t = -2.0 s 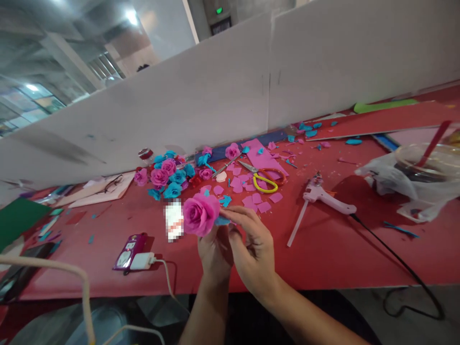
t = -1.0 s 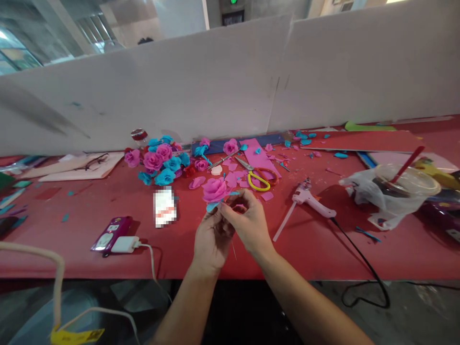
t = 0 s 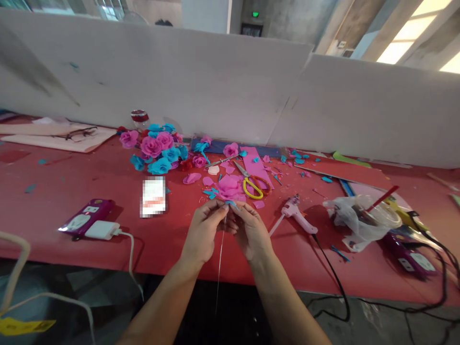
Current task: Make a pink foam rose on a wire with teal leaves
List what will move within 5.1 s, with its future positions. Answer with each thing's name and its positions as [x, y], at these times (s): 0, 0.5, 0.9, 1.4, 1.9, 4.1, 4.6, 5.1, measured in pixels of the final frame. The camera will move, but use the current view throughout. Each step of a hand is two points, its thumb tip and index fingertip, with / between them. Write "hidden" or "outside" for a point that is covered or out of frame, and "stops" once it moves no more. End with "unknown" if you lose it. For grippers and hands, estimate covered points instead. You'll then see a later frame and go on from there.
pink foam rose on a wire: [229, 187] [228, 186] [226, 192] [221, 186] [220, 182] hidden [160, 144] [192, 165]
left hand: [232, 207]/[233, 209] [225, 201]/[226, 213] [222, 206]/[220, 219] [220, 200]/[221, 210] [223, 204]/[226, 204] unknown
right hand: [232, 204]/[232, 207] [230, 201]/[229, 204] [226, 209]/[229, 205] [231, 205]/[232, 199] [233, 203]/[233, 202] [234, 200]/[228, 199] [217, 190]/[220, 183] [217, 193]/[215, 193]

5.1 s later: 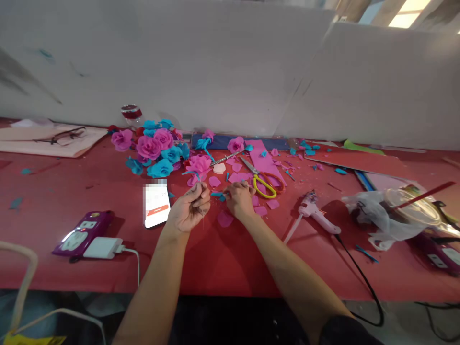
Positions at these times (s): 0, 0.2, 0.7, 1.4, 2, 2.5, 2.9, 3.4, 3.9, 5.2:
pink foam rose on a wire: [198, 167] [192, 172] [204, 175] [238, 202] [237, 203] [238, 201] [233, 201] [213, 194] [212, 195] [230, 187]
pink hot glue gun: [316, 213] [316, 213] [316, 213] [316, 210] [294, 243] [292, 242] [315, 212] [311, 213] [314, 217] [314, 217]
small teal foam leaf: hidden [223, 188] [228, 198] [257, 235] [253, 237] [252, 235] [252, 233] [245, 224] [250, 222] [272, 237]
left hand: [202, 186]/[204, 186] [208, 189]/[207, 188] [228, 199]/[223, 200] [257, 230]/[251, 230] [251, 230]/[250, 231] [250, 230]/[250, 231] [250, 228]/[248, 229] [244, 219]/[235, 222] [250, 223]/[243, 224] [231, 212]/[231, 209]
right hand: [226, 194]/[224, 194] [230, 190]/[227, 190] [232, 205]/[228, 200] [318, 220]/[318, 206] [289, 252]/[276, 242] [286, 251]/[273, 239] [307, 220]/[305, 217] [296, 222]/[291, 208] [252, 227]/[250, 222] [274, 237]/[278, 238]

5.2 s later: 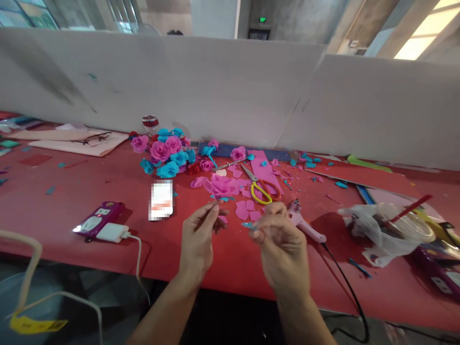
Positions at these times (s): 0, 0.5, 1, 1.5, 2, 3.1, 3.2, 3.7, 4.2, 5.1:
pink foam rose on a wire: [222, 186] [234, 193] [232, 190] [232, 190] [233, 190] [247, 186] [246, 188] [243, 179] [232, 186] [216, 197]
small teal foam leaf: [248, 225] [236, 217] [242, 205] [236, 204] [235, 202] [240, 198] [241, 200] [259, 193] [238, 207] [230, 217]
left hand: [221, 206]/[222, 205] [231, 217]/[230, 207] [232, 215]/[235, 208] [233, 216]/[235, 208] [231, 215]/[230, 206] [246, 207]/[246, 209] [246, 210]/[247, 211] [236, 192]/[238, 188] [229, 204]/[226, 195] [225, 209]/[220, 207]
right hand: [250, 225]/[253, 226] [237, 218]/[242, 221] [236, 207]/[241, 208] [234, 205]/[239, 205] [235, 209]/[246, 207] [240, 205]/[238, 210] [240, 207]/[239, 211] [242, 195]/[240, 197] [229, 208]/[222, 205] [227, 213]/[226, 209]

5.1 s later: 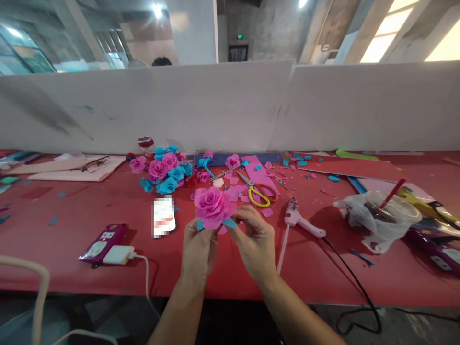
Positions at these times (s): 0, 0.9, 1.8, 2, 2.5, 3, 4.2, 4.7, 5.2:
pink foam rose on a wire: [214, 206] [204, 214] [208, 198] [204, 199] [213, 202] [211, 204] [207, 222] [194, 208] [184, 196]
small teal foam leaf: [229, 223] [208, 246] [208, 211] [198, 215] [206, 222] [197, 222] hidden hidden hidden
left hand: [224, 216]/[219, 215] [221, 220]/[215, 219] [221, 217]/[219, 218] [218, 218]/[215, 219] [226, 221]/[219, 220] [222, 224]/[216, 222] [205, 221]/[191, 219] unknown
right hand: [226, 220]/[224, 216] [230, 233]/[227, 226] [225, 243]/[221, 237] [224, 239]/[221, 242] [221, 219]/[224, 220] [216, 223]/[224, 217] [237, 226]/[232, 226] [244, 231]/[240, 231] [261, 223]/[257, 223]

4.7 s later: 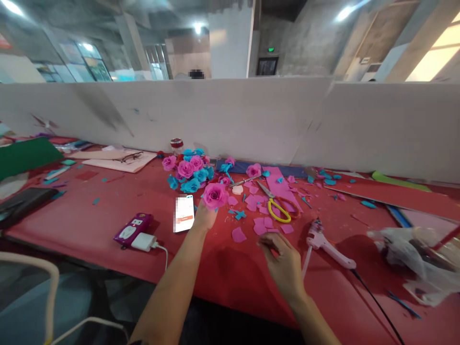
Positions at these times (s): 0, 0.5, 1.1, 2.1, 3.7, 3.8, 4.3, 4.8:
pink foam rose on a wire: [219, 211] [210, 198] [197, 182] [225, 187] [206, 190] [207, 188] [219, 190] [218, 190]
yellow and red handled scissors: [274, 202] [274, 202] [274, 202] [274, 202] hidden [286, 201] [270, 258] [276, 264]
curved teal foam piece: hidden hidden hidden [248, 210] [233, 208] [234, 208] [247, 208] [248, 209]
right hand: [264, 243]/[260, 243] [283, 238]/[278, 237] [247, 216]/[247, 213] [249, 217]/[253, 213] unknown

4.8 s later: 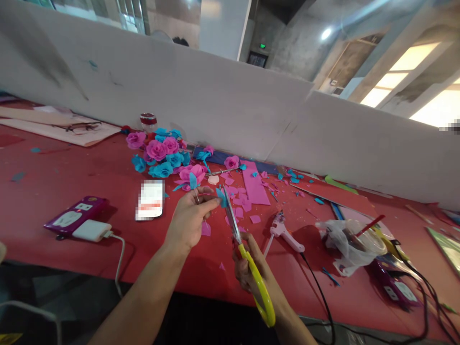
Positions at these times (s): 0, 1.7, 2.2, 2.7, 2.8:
pink foam rose on a wire: [191, 175] [196, 175] [201, 179] [201, 182] [201, 183]
yellow and red handled scissors: [242, 251] [248, 254] [254, 259] [255, 223] [247, 209]
curved teal foam piece: [221, 197] [224, 200] [224, 207] [223, 210] [223, 211]
left hand: [222, 199]/[212, 192] [226, 201]/[218, 195] [225, 208]/[219, 200] [224, 211]/[217, 203] [224, 211]/[217, 203]
right hand: [238, 256]/[233, 240] [244, 259]/[235, 242] [252, 263]/[244, 257] [248, 226]/[249, 218] [244, 215]/[247, 206]

